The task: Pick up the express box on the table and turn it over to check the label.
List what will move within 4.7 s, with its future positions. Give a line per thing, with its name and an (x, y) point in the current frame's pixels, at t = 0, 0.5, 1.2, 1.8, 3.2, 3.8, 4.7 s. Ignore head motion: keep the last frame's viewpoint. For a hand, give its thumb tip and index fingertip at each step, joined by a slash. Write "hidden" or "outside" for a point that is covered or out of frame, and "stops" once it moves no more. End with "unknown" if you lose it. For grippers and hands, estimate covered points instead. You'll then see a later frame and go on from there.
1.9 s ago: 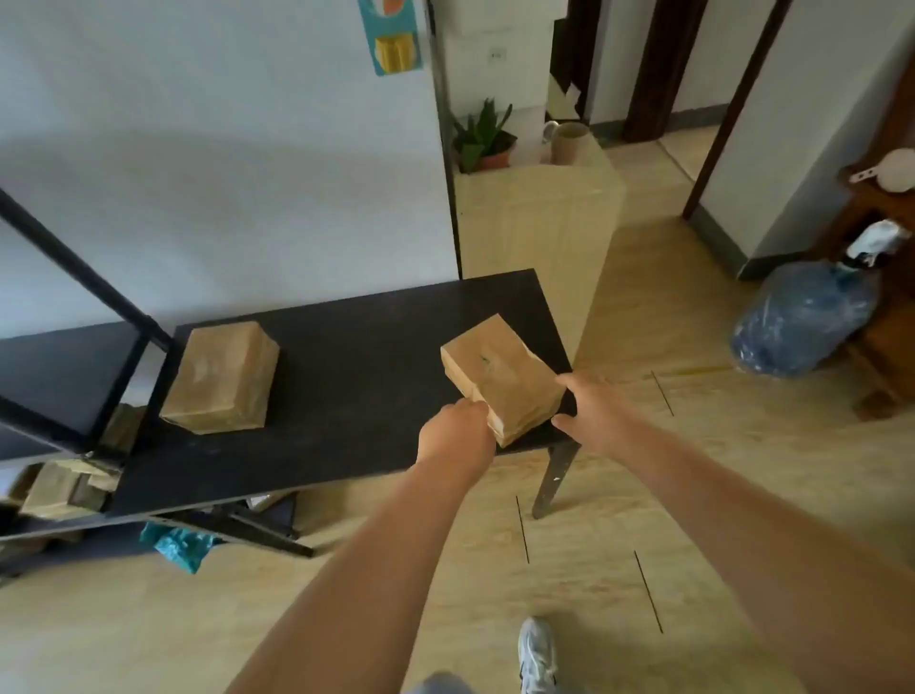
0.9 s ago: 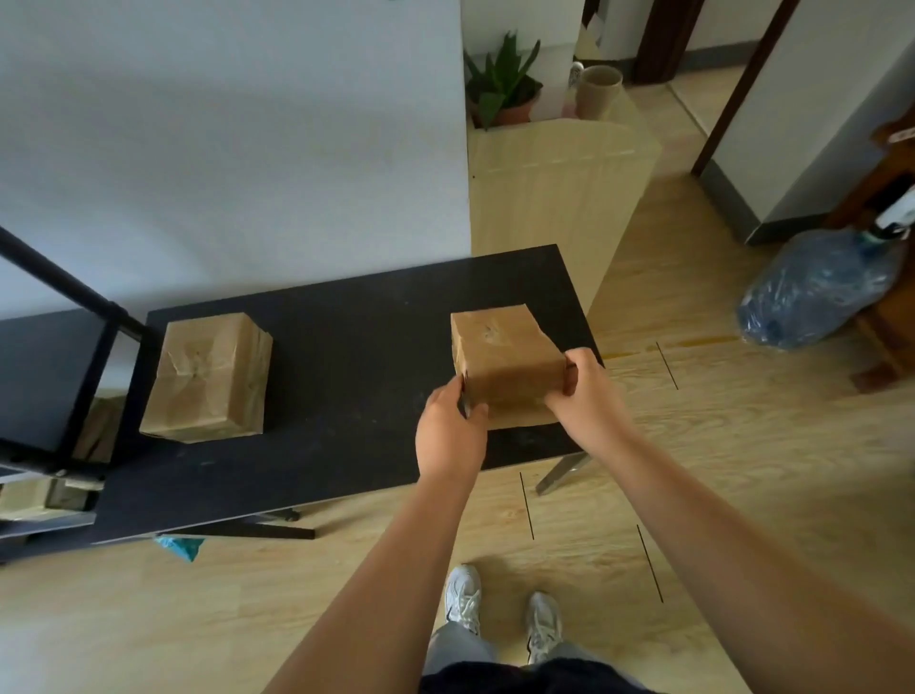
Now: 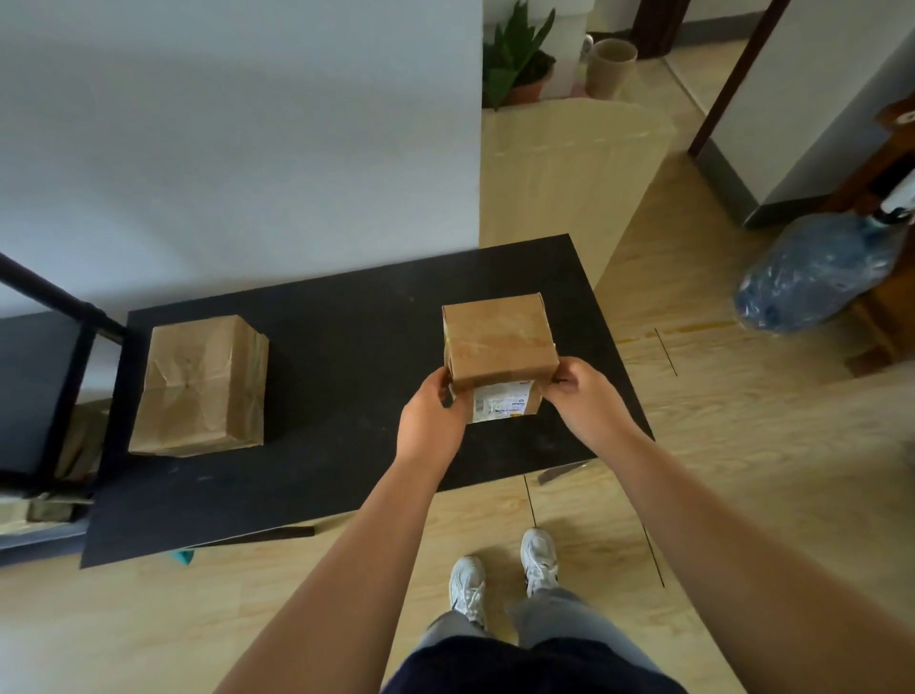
brown cardboard box with shipping label: (499, 356) (508, 372) (498, 377) (492, 364) (516, 390) (522, 362) (519, 348)
left hand: (472, 382)/(453, 366) (463, 364)/(449, 358) (455, 384)/(462, 341) (470, 388)/(466, 383) (491, 396)/(465, 395) (494, 380)/(465, 370) (480, 379)/(457, 359)
right hand: (537, 377)/(543, 364) (543, 354)/(542, 335) (535, 388)/(537, 361) (537, 392)/(529, 369) (538, 403)/(556, 393) (552, 346)/(560, 352) (558, 337)/(559, 310)

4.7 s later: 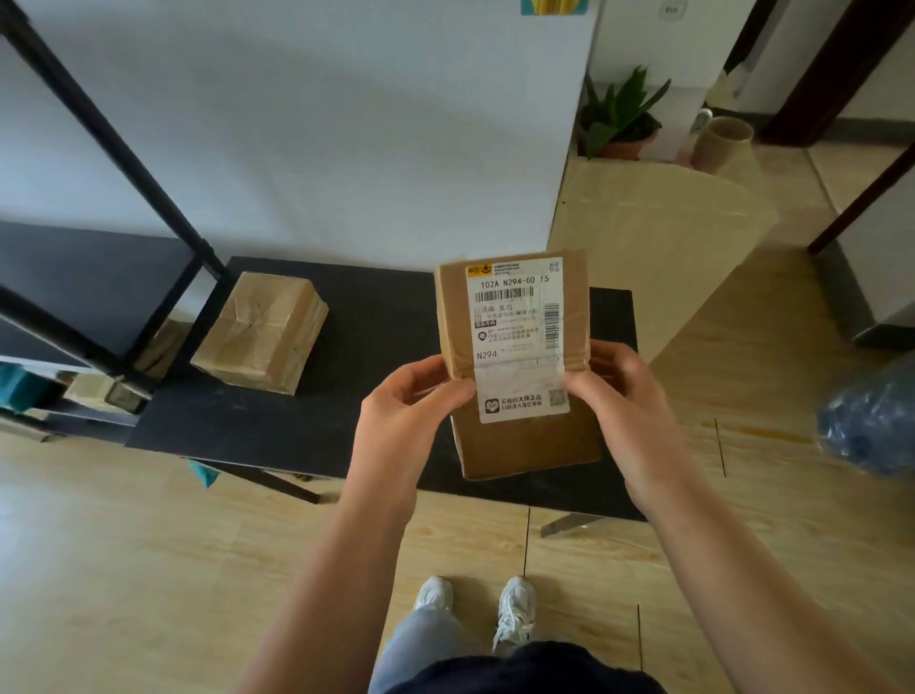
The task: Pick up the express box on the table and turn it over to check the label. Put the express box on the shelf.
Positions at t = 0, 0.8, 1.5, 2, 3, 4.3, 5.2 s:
brown cardboard box with shipping label: (519, 365) (32, 574) outside outside outside outside outside
left hand: (472, 379)/(460, 358) outside outside outside outside outside outside
right hand: (557, 365)/(569, 343) (36, 582)/(99, 535) outside outside outside outside outside

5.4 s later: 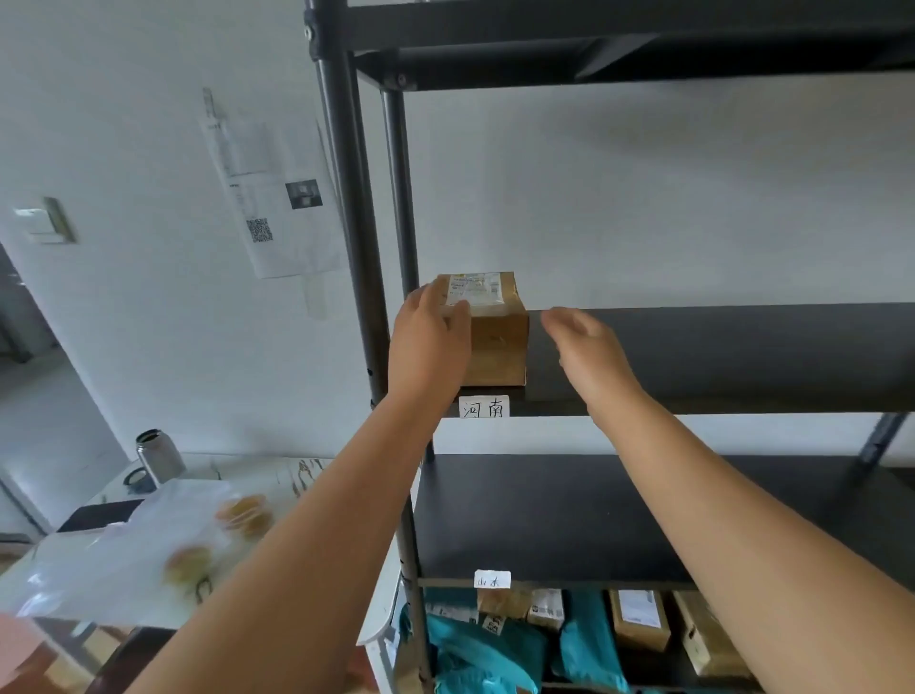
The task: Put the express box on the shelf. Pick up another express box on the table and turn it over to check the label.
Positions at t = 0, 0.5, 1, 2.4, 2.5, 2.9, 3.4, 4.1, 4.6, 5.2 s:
left hand: (459, 296)/(444, 270) (732, 430)/(735, 390) outside outside outside outside outside outside outside outside
right hand: (547, 309)/(544, 315) (842, 459)/(847, 429) outside outside outside outside outside outside outside outside

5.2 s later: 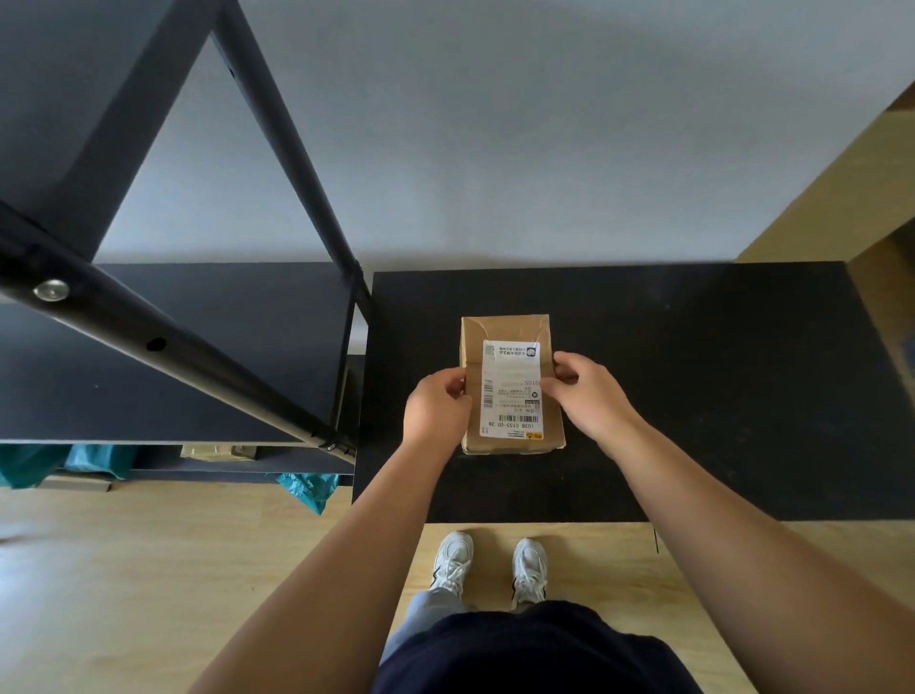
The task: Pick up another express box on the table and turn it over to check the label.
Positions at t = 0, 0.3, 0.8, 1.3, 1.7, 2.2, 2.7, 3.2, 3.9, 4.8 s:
taped cardboard box with shipping label: (509, 385) (509, 385) (510, 389) (513, 368) (519, 374) (514, 379) (515, 391) (516, 398) (523, 369) (321, 599)
left hand: (466, 391)/(473, 373) (463, 391)/(469, 356) (460, 399)/(480, 347) (490, 394)/(474, 367) (484, 371)/(480, 342) (479, 388)/(449, 349) (495, 407)/(462, 390) (499, 415)/(485, 398) (505, 382)/(468, 356) (322, 604)/(281, 590)
right hand: (540, 378)/(550, 351) (528, 422)/(547, 389) (552, 412)/(551, 349) (566, 395)/(602, 356) (557, 393)/(592, 354) (552, 399)/(607, 359) (544, 396)/(563, 371) (540, 406)/(549, 399) (542, 395)/(554, 350) (340, 597)/(366, 538)

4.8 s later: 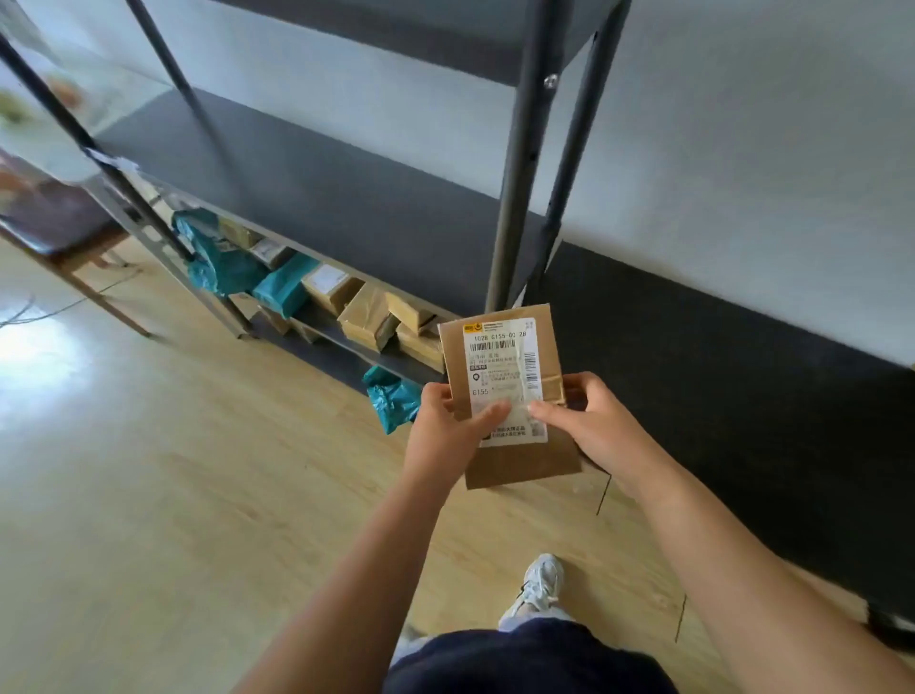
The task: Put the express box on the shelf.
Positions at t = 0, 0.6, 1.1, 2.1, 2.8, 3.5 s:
taped cardboard box with shipping label: (509, 395) (163, 432) (14, 321) outside (78, 95) (97, 74)
left hand: (508, 399)/(466, 387) (144, 446)/(130, 446) outside outside (52, 104)/(67, 99) (61, 93)/(85, 90)
right hand: (527, 397)/(545, 379) (178, 432)/(203, 412) (15, 313)/(62, 306) outside/(26, 175) (83, 97)/(109, 102) (91, 95)/(134, 94)

